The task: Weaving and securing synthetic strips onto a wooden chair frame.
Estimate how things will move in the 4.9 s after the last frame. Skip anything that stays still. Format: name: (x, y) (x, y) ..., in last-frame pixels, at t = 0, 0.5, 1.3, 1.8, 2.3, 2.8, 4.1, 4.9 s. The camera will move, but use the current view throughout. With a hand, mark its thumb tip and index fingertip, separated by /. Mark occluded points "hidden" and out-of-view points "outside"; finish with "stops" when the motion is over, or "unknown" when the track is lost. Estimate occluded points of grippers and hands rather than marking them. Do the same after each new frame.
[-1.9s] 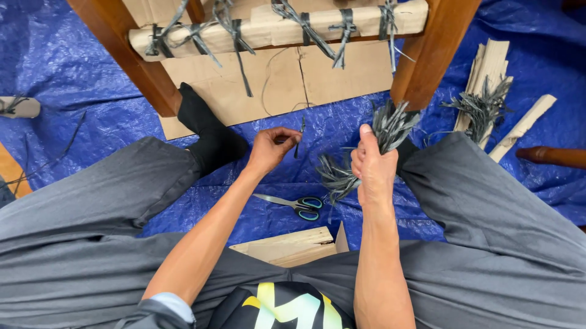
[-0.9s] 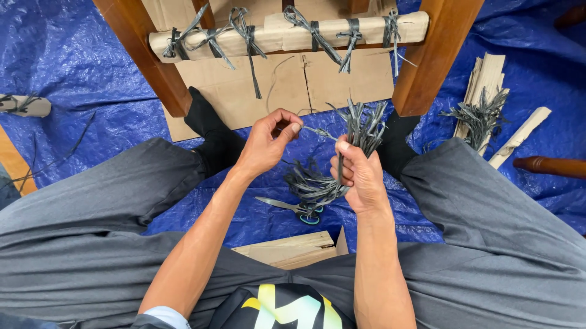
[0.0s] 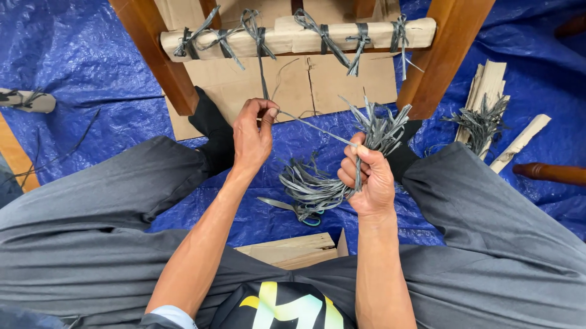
bundle of grey synthetic strips: (350, 170) (354, 170) (342, 159) (343, 165) (346, 169) (346, 165) (380, 83) (331, 11)
single grey synthetic strip: (311, 125) (324, 125) (311, 115) (306, 122) (312, 135) (310, 137) (309, 29) outside
left hand: (273, 109)/(275, 110) (306, 128)/(314, 113) (310, 122)/(308, 119) (294, 107)/(295, 110) (285, 106)/(287, 116) (302, 126)/(312, 124) (334, 72)/(341, 102) outside/(336, 31)
right hand: (359, 148)/(360, 150) (369, 143)/(369, 151) (325, 149)/(320, 153) (340, 145)/(345, 164) (351, 144)/(361, 162) (346, 147)/(355, 163) outside/(391, 54) outside

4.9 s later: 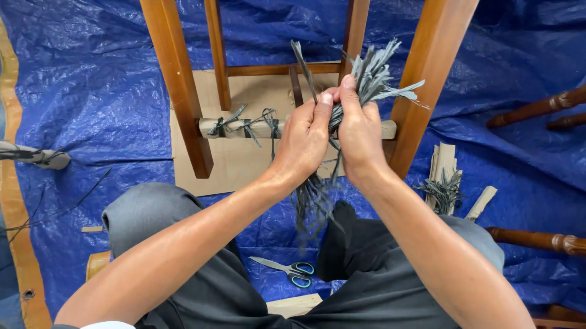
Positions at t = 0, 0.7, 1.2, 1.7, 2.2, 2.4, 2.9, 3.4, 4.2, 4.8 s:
bundle of grey synthetic strips: (341, 114) (304, 107) (306, 120) (306, 124) (282, 127) (275, 125) (275, 124) (285, 111) (300, 111) (307, 121)
single grey synthetic strip: (308, 78) (294, 74) (315, 93) (324, 96) (311, 125) (306, 140) (310, 115) (307, 120) (307, 126) hidden
left hand: (327, 92)/(343, 125) (301, 81)/(296, 101) (318, 105)/(315, 104) (315, 100)/(311, 110) (286, 77)/(297, 106) (281, 70)/(285, 100) (296, 85)/(288, 106) (296, 80)/(313, 110) (311, 90)/(335, 90) (327, 104)/(334, 113)
right hand: (348, 78)/(332, 101) (288, 149)/(298, 165) (318, 108)/(327, 117) (326, 106)/(329, 105) (321, 146)/(327, 144) (316, 145)/(316, 136) (326, 118)/(331, 121) (314, 123)/(318, 126) (306, 129)/(299, 133) (302, 128)/(306, 133)

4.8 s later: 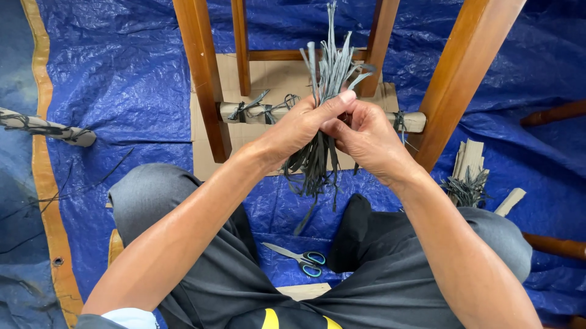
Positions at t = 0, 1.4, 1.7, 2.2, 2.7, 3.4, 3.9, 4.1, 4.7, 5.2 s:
bundle of grey synthetic strips: (325, 114) (339, 109) (338, 109) (339, 108) (338, 105) (338, 105) (342, 103) (342, 106) (333, 121) (332, 122)
single grey synthetic strip: hidden (330, 103) (320, 103) (307, 86) (335, 83) (339, 82) (347, 82) (348, 86) (353, 89) (338, 99)
left hand: (348, 97)/(353, 106) (324, 91)/(310, 96) (311, 88)/(313, 102) (316, 92)/(320, 82) (331, 99)/(335, 75) (325, 95)/(319, 75) (344, 100)/(344, 79) (345, 100)/(349, 83) (342, 98)/(344, 96) (331, 101)/(335, 96)
right hand: (319, 121)/(323, 127) (347, 101)/(346, 104) (347, 100)/(345, 102) (346, 103)/(345, 104) (344, 101)/(342, 100) (345, 99)/(345, 97) (341, 96)/(346, 97) (343, 98)/(343, 102) (350, 105)/(345, 113) (360, 104)/(340, 87)

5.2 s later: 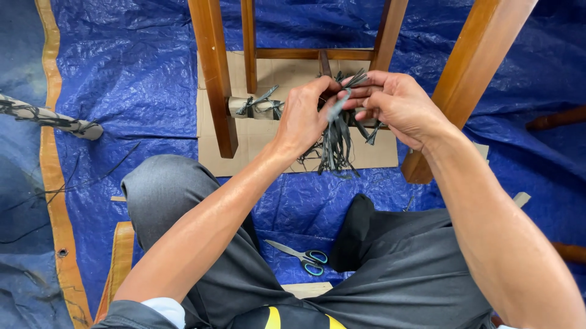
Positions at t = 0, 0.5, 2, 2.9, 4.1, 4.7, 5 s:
bundle of grey synthetic strips: (337, 119) (335, 119) (334, 108) (337, 110) (339, 115) (343, 106) (346, 105)
single grey synthetic strip: (343, 96) (337, 90) (354, 74) (347, 98) (340, 96) hidden hidden
left hand: (337, 98)/(340, 93) (335, 103)/(335, 98) (339, 109)/(332, 47) (327, 105)/(334, 59) (317, 103)/(312, 107) (335, 100)/(333, 102) (351, 107)/(339, 97)
right hand: (366, 101)/(346, 85) (347, 96)/(345, 95) (344, 89)/(335, 97) (342, 100)/(334, 97) (365, 88)/(368, 91) (339, 110)/(346, 111) (336, 117)/(343, 115)

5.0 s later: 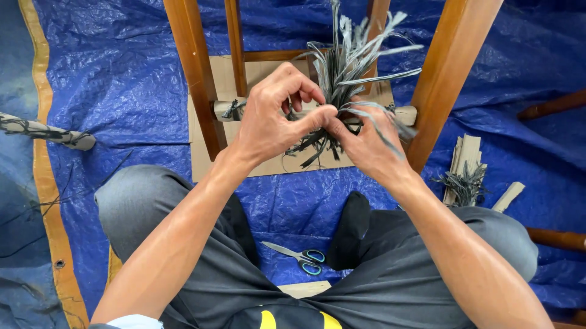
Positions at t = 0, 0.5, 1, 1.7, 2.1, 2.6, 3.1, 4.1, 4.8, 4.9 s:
bundle of grey synthetic strips: (333, 105) (322, 118) (298, 158) (284, 185) stops
bundle of grey synthetic strips: (463, 185) (463, 185) (463, 185) (463, 185) (463, 185) (463, 185) (489, 180) (371, 165) stops
wide corrugated cardboard strip: (469, 158) (469, 158) (469, 158) (469, 158) (469, 158) (469, 158) (469, 158) (461, 176) (468, 174) (472, 176)
left hand: (333, 108)/(321, 99) (310, 95)/(306, 96) (267, 79)/(264, 87) (264, 115)/(262, 113) (272, 127)/(270, 127) (269, 133)/(266, 130) (258, 159)/(255, 154) (273, 188)/(271, 185) stops
right hand: (321, 118)/(329, 116) (304, 141)/(318, 153) (297, 188)/(305, 188) (320, 191)/(321, 185) (406, 176)/(411, 174) (495, 195)/(491, 193) (441, 187)/(464, 192) (446, 209)/(454, 209) (447, 221)/(452, 217) (453, 228)/(459, 220)

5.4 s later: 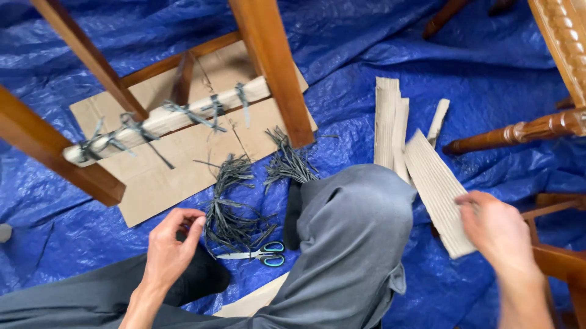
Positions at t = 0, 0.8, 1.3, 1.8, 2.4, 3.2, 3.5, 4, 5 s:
bundle of grey synthetic strips: (291, 161) (291, 161) (291, 161) (291, 161) (291, 161) (291, 161) (291, 161) (290, 177) (309, 181)
wide corrugated cardboard strip: (441, 194) (389, 120) (272, 56) (268, 47) (268, 69) (278, 96) (284, 104) (289, 97) (290, 100)
left hand: (201, 223)/(201, 219) (290, 185)/(271, 104) (225, 28)/(231, 26) (223, 1)/(223, 2) (233, 19)/(224, 14) (259, 53)/(256, 29) (280, 81)/(283, 70) (285, 78)/(287, 69) (284, 77)/(286, 67)
right hand: (469, 211)/(463, 204) (440, 122)/(414, 73) (297, 70)/(296, 55) (299, 69)/(301, 57) (286, 89)/(281, 73) (283, 77)/(293, 77) (309, 89)/(308, 85) (300, 191)/(313, 175) (260, 216)/(259, 215)

